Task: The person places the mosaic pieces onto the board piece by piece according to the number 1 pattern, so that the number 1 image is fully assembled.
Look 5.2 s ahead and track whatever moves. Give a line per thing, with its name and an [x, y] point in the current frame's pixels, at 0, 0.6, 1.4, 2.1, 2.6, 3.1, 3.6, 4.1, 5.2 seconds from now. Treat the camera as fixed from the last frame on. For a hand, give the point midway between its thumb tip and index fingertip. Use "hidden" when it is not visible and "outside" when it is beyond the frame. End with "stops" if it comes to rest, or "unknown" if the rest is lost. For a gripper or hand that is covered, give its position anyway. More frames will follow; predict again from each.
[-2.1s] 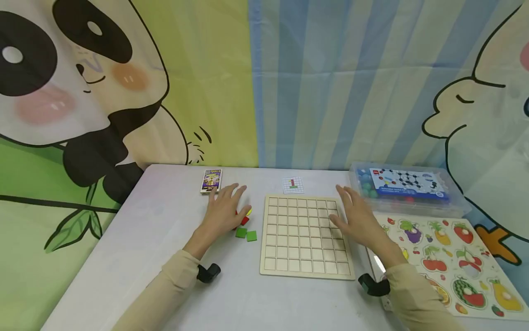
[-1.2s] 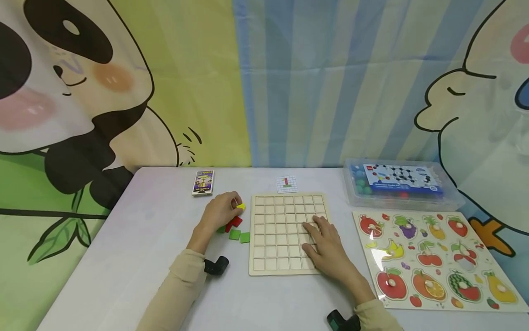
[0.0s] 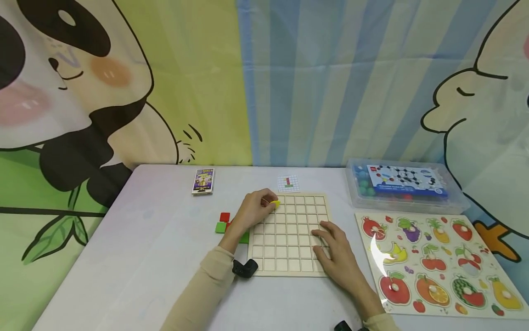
red square tile: [225, 217] [225, 217] [225, 217] [225, 217] [225, 217] [225, 216] [228, 207] [260, 203] [291, 208]
left hand: [274, 204] [278, 207] [279, 209] [246, 207] [223, 215] [221, 218] [226, 207] [257, 202] [288, 206]

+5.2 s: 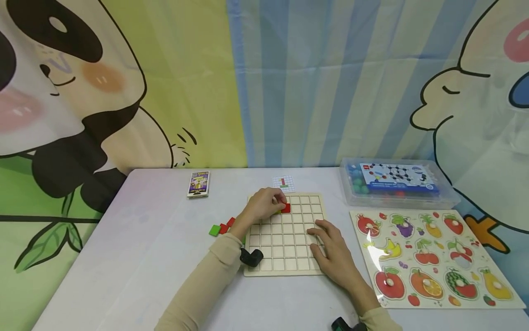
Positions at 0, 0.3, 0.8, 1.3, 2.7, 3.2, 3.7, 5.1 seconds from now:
red square tile: [231, 222] [231, 222] [231, 222] hidden [233, 217] [241, 205] [262, 209] [287, 219]
left hand: [283, 205] [284, 206] [284, 206] [260, 206] [229, 219] [238, 209] [260, 212] [286, 220]

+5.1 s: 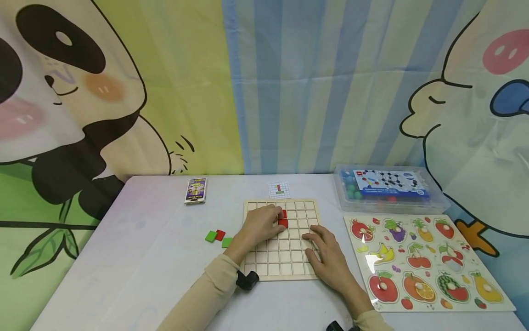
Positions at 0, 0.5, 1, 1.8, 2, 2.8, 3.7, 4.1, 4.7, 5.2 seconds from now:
red square tile: [220, 235] [220, 235] [220, 235] [220, 235] [220, 235] [220, 232] [225, 223] [242, 220] [261, 225] [275, 231]
left hand: [281, 225] [280, 224] [280, 223] [272, 221] [260, 220] [221, 232] [225, 226] [241, 223] [262, 228] [276, 235]

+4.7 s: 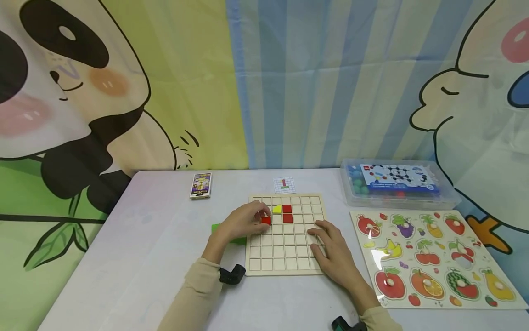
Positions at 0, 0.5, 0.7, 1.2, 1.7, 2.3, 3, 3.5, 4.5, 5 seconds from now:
red square tile: [266, 221] [280, 227] [285, 228] stops
green square tile: [216, 228] [216, 228] [216, 228] [216, 228] [216, 228] [216, 228] hidden hidden [229, 221] [246, 223]
left hand: [267, 224] [280, 231] [285, 232] [289, 234] [289, 233] [275, 227] [254, 223] [230, 227] [232, 221] [248, 226]

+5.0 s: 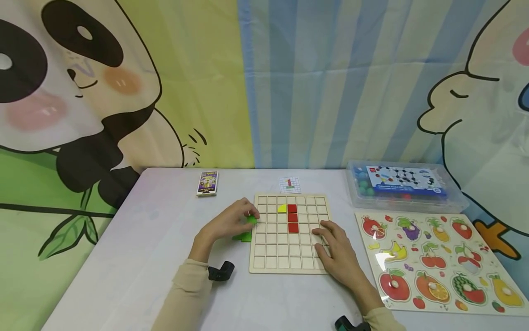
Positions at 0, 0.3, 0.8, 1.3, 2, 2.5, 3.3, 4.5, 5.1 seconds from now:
green square tile: [251, 221] [263, 225] [277, 234] [283, 237] stops
green square tile: [237, 237] [237, 237] [237, 237] [237, 237] [237, 237] [237, 237] [238, 233] [254, 217] [273, 228]
left hand: [253, 224] [266, 230] [280, 237] [284, 242] [269, 230] [244, 226] [236, 236] [254, 221] [273, 230]

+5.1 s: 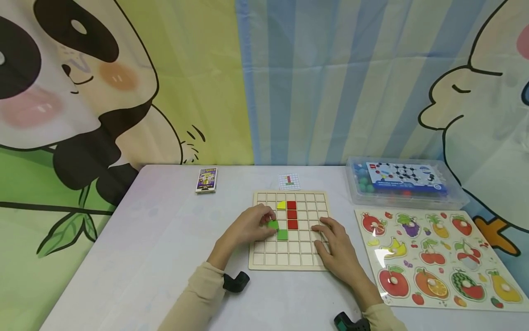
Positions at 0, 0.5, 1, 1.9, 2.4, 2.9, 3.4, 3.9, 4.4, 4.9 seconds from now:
green square tile: [273, 225] [288, 233] [293, 235] stops
green square tile: [246, 234] [246, 234] [246, 234] [246, 234] [246, 234] [246, 234] [246, 234] [245, 234] [241, 226] [262, 222]
left hand: [272, 228] [287, 235] [293, 238] [291, 237] [274, 225] [254, 221] [242, 234] [242, 236] [238, 229] [259, 225]

